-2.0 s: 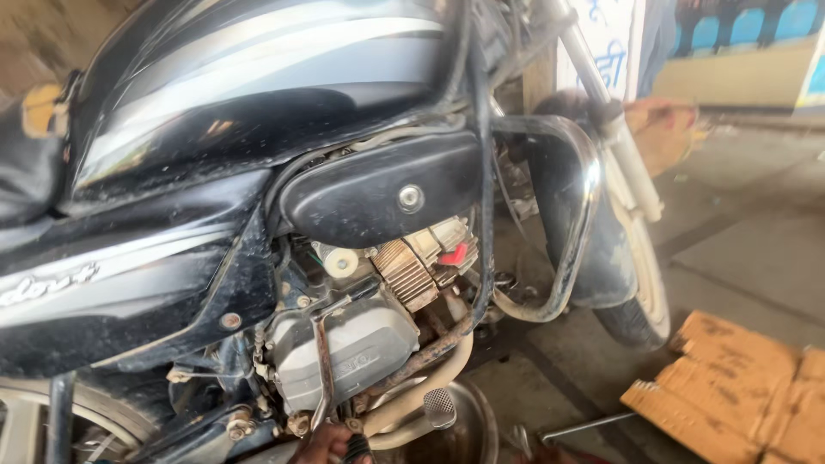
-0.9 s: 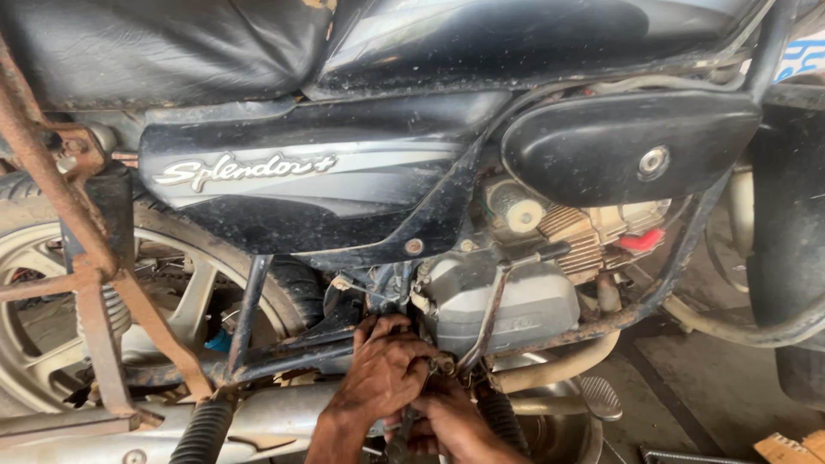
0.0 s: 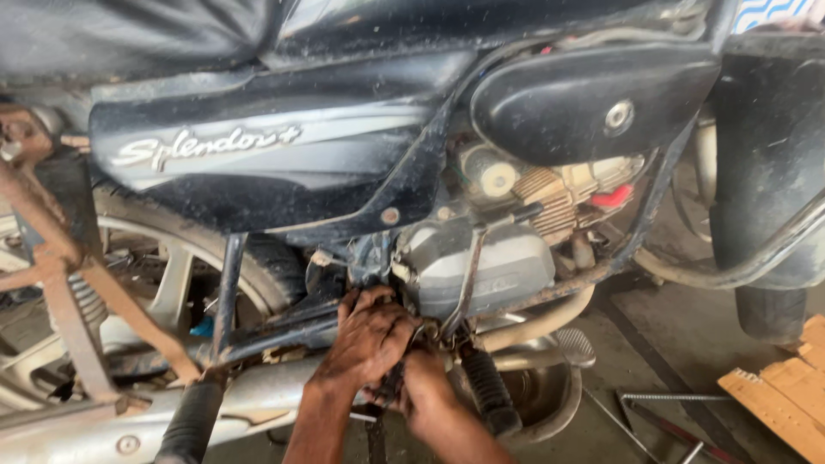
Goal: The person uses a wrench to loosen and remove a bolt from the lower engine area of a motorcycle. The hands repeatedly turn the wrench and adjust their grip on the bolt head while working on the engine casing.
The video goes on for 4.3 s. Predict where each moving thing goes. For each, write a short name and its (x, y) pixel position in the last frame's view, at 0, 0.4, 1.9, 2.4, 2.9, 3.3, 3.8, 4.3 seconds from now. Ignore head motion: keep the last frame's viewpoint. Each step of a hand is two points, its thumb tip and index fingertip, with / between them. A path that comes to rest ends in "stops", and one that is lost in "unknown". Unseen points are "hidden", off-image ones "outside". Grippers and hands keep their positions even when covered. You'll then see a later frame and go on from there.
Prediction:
metal wrench: (394, 378) hidden hidden hidden hidden hidden hidden (458, 343)
left hand: (399, 321)/(417, 325) (398, 322)/(412, 326) (419, 327)/(426, 310) (424, 309)/(429, 296) (410, 339)/(415, 324) (402, 332)/(416, 331) (406, 335)/(417, 330) (402, 341)/(416, 332)
right hand: (398, 342)/(381, 354) (408, 352)/(404, 363) unknown

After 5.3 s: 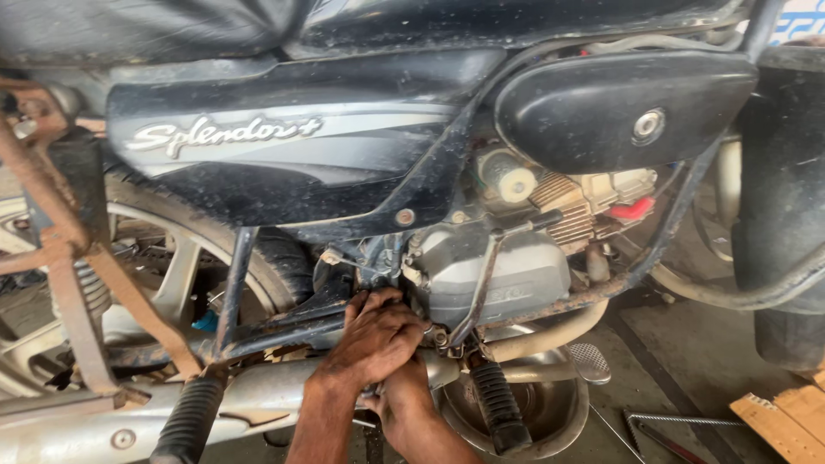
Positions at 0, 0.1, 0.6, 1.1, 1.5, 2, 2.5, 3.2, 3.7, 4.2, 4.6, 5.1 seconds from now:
metal wrench: hidden hidden (451, 351) (448, 357) (445, 361) (442, 366) (441, 368) (440, 370) hidden hidden hidden hidden
left hand: (413, 331)/(426, 334) (412, 332)/(423, 337) (415, 329)/(430, 330) (418, 333)/(427, 339) (415, 346)/(432, 340) (414, 346)/(428, 348) (418, 351)/(425, 350) (417, 344)/(434, 344) (415, 344)/(430, 349) (417, 342)/(433, 343) (418, 356)/(425, 353) (417, 356)/(433, 335)
right hand: (386, 343)/(372, 344) (386, 346)/(373, 350) (447, 356)/(436, 368) (403, 362)/(388, 376) (407, 374)/(400, 375) (441, 386)/(430, 390) (384, 361)/(380, 363) (428, 382)/(419, 386) (404, 369)/(398, 376) (403, 363)/(383, 380) (410, 384)/(391, 397) (441, 374)/(425, 382)

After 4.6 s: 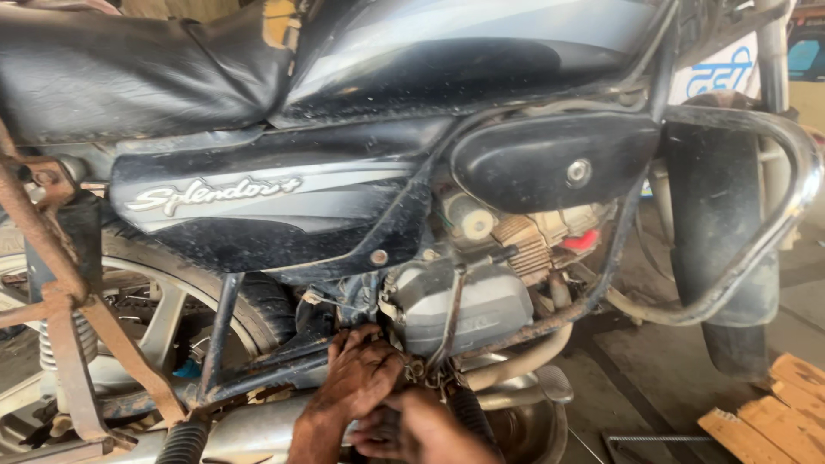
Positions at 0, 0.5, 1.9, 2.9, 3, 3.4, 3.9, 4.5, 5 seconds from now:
left hand: (395, 367)/(402, 365) (395, 368)/(409, 349) (388, 349)/(406, 351) (386, 347)/(404, 354) (386, 349)/(403, 353) (385, 346)/(402, 349) (383, 346)/(399, 354) (386, 348)/(403, 352) (391, 356)/(403, 362)
right hand: (389, 395)/(373, 409) (419, 386)/(405, 396) (380, 374)/(371, 380) (391, 387)/(382, 394) (376, 378)/(361, 389) (410, 383)/(402, 393) (387, 381)/(377, 389) (376, 383)/(358, 383) (387, 387)/(382, 392)

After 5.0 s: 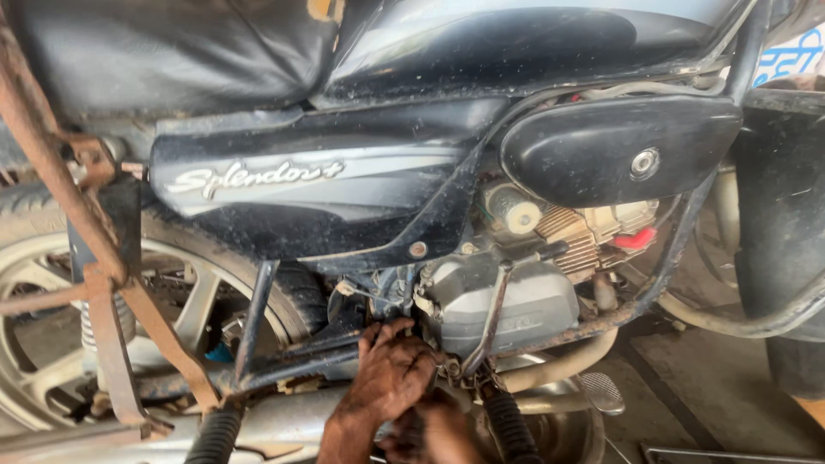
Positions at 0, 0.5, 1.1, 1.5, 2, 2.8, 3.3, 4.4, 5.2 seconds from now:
metal wrench: hidden (452, 383) (453, 375) (454, 369) (478, 369) hidden hidden (447, 370) (456, 380)
right hand: (419, 390)/(413, 394) (443, 395)/(431, 398) (427, 388)/(416, 387) (456, 382)/(442, 388) (477, 380)/(465, 390) (386, 362)/(378, 362) (396, 376)/(385, 376) (449, 382)/(435, 389) (462, 389)/(452, 396)

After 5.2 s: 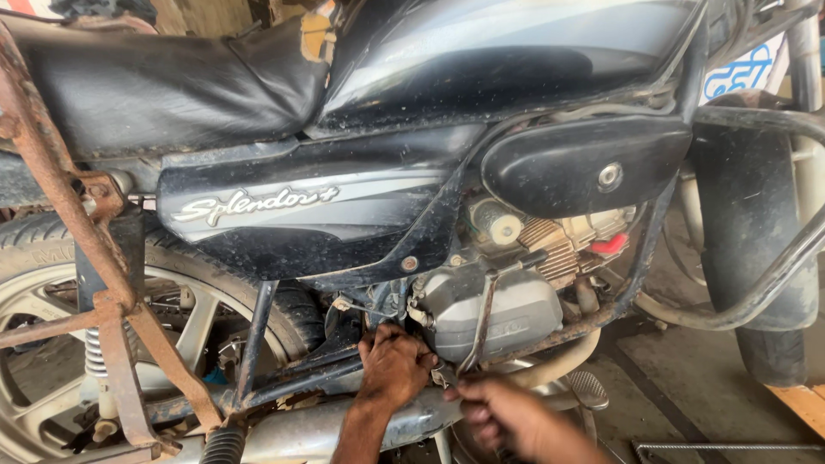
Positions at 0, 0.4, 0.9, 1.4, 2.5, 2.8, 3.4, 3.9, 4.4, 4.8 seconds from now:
metal wrench: (450, 383) (439, 386) (426, 389) (442, 386) (457, 377) (427, 387) (431, 385) (450, 378) (460, 374) (431, 383)
left hand: (435, 364)/(430, 364) (430, 363)/(426, 363) (410, 393)/(437, 362) (394, 385)/(439, 361) (399, 379)/(440, 361) (395, 389)/(438, 367) (395, 388)/(438, 365) (414, 391)/(441, 362) (404, 385)/(439, 364) (400, 391)/(438, 363)
right hand: (456, 390)/(447, 398) (447, 386)/(435, 401) (415, 391)/(403, 398) (438, 394)/(431, 398) (471, 388)/(458, 395) (418, 397)/(406, 405) (416, 399)/(410, 399) (448, 395)/(439, 393) (479, 383)/(465, 390) (416, 400)/(412, 393)

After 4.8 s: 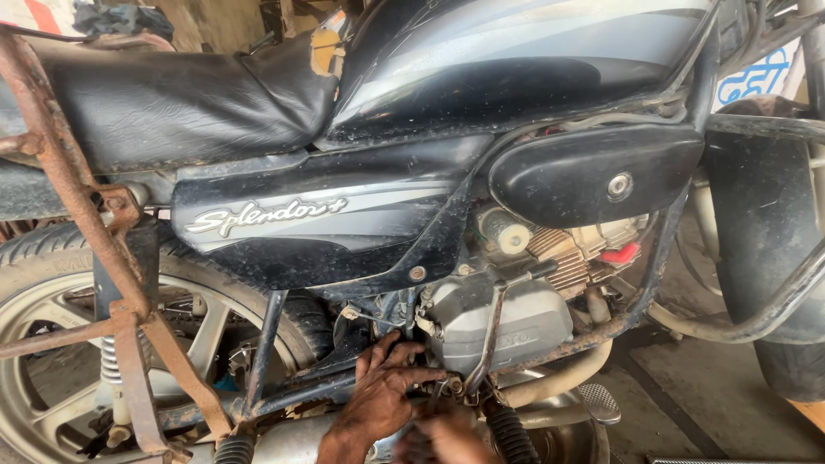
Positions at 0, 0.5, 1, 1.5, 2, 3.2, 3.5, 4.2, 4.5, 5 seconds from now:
metal wrench: (437, 398) (432, 404) (455, 395) (461, 392) (466, 393) (470, 387) (432, 405) (438, 397) (459, 395) (460, 391)
right hand: (422, 416)/(419, 408) (418, 420)/(409, 414) (439, 413)/(428, 411) (466, 404)/(454, 406) (477, 402)/(463, 412) (479, 399)/(466, 403) (419, 420)/(414, 412) (427, 417)/(417, 420) (453, 408)/(449, 411) (459, 400)/(452, 406)

